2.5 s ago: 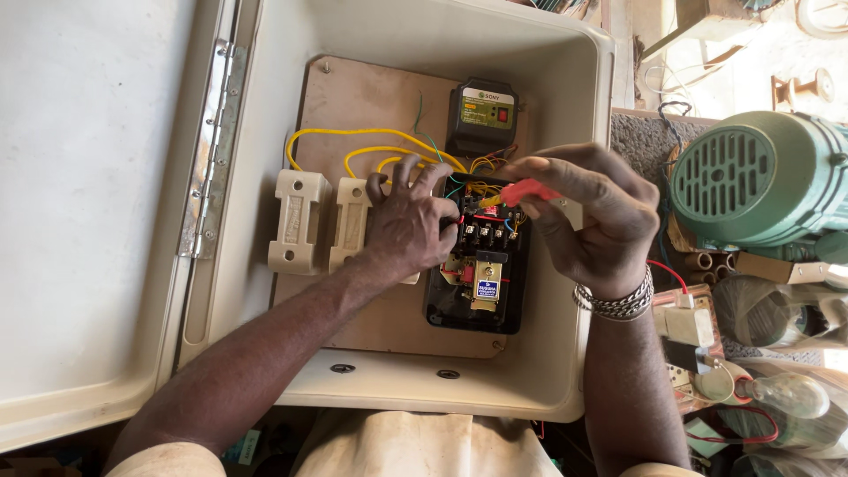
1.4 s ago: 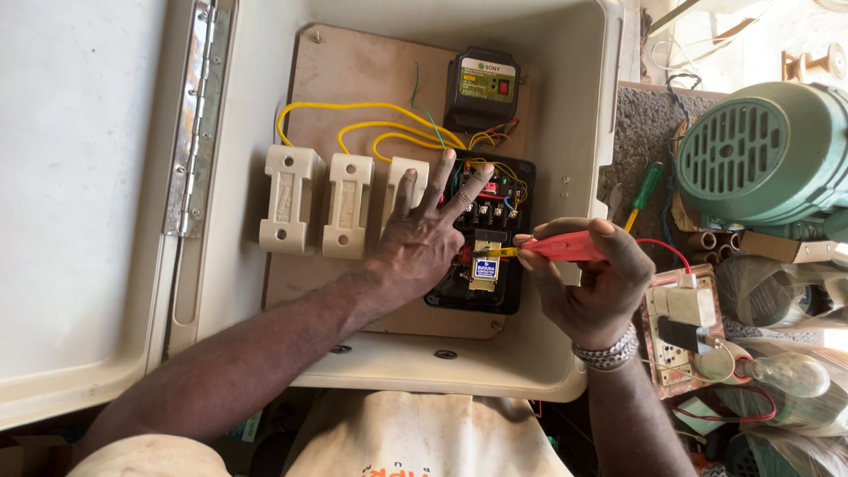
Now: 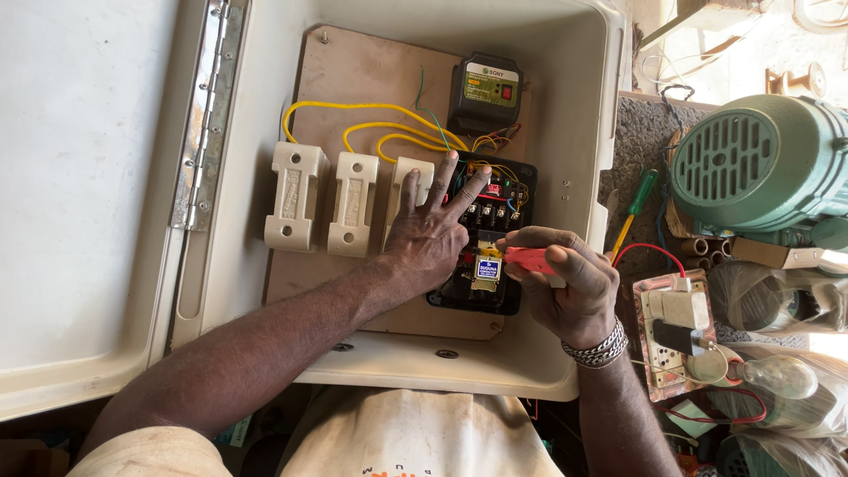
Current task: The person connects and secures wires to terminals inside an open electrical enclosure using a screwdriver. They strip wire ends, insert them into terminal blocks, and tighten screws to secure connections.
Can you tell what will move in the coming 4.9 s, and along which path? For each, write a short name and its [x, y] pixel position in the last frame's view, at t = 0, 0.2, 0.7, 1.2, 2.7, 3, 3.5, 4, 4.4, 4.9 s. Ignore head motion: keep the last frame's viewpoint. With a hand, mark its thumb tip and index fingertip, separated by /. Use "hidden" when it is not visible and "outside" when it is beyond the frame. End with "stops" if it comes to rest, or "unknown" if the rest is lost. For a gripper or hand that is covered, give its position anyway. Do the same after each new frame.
red-handled screwdriver with yellow shaft: [522, 258] [525, 257] [528, 243] [525, 243] [511, 245] [611, 295] [716, 411] [683, 359] [673, 346] [662, 334]
short bent red wire: hidden hidden hidden hidden hidden [461, 243] [535, 138] [377, 81] stops
thin green wire: hidden hidden hidden hidden hidden hidden [463, 205] [463, 205] [470, 191] [475, 183]
left hand: [455, 241]/[442, 248] [458, 241]/[444, 247] [453, 242]/[442, 249] [448, 242]/[437, 251] [442, 243]/[432, 246] [470, 246]/[459, 242] [550, 138]/[542, 111] [431, 150]/[467, 139] [432, 239]/[440, 223] [465, 193]/[454, 187]
right hand: [509, 262]/[554, 242] [514, 262]/[561, 237] [511, 256]/[561, 214] [527, 241]/[551, 223] [536, 253]/[526, 240] [619, 294]/[671, 292] [806, 425]/outside [759, 379]/[830, 374] [756, 365]/[828, 347] [737, 347]/[816, 325]

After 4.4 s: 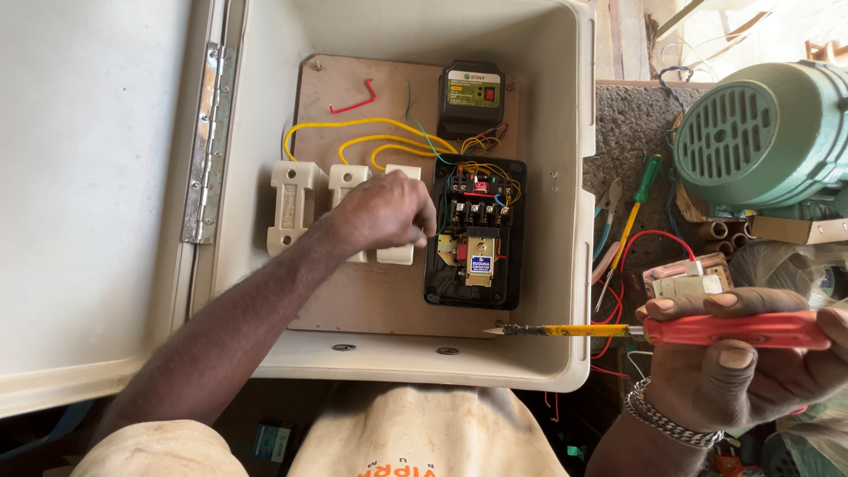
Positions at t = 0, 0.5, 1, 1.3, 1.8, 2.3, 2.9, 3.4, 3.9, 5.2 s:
red-handled screwdriver with yellow shaft: [656, 331] [639, 319] [626, 319] [616, 312] [591, 248] [506, 185] [568, 191] [562, 197] [563, 197] [509, 186]
thin green wire: [444, 199] [447, 191] [448, 199] [448, 196] [443, 192] [439, 190] [445, 181] [446, 181] [452, 199] hidden
left hand: [420, 249]/[427, 234] [446, 201]/[436, 197] [443, 209]/[441, 188] [445, 208]/[441, 188] [442, 203]/[446, 185] [444, 202]/[444, 186] [444, 211]/[445, 207] [444, 199]/[458, 190] [436, 206]/[441, 178] [437, 204]/[444, 179]
right hand: [737, 343]/[816, 318] [712, 325]/[793, 295] [692, 326]/[776, 283] [682, 317]/[767, 280] [635, 257]/[740, 230] [520, 181]/[556, 149] [615, 194]/[696, 171] [606, 200]/[684, 181] [603, 198]/[679, 180] [520, 184]/[559, 157]

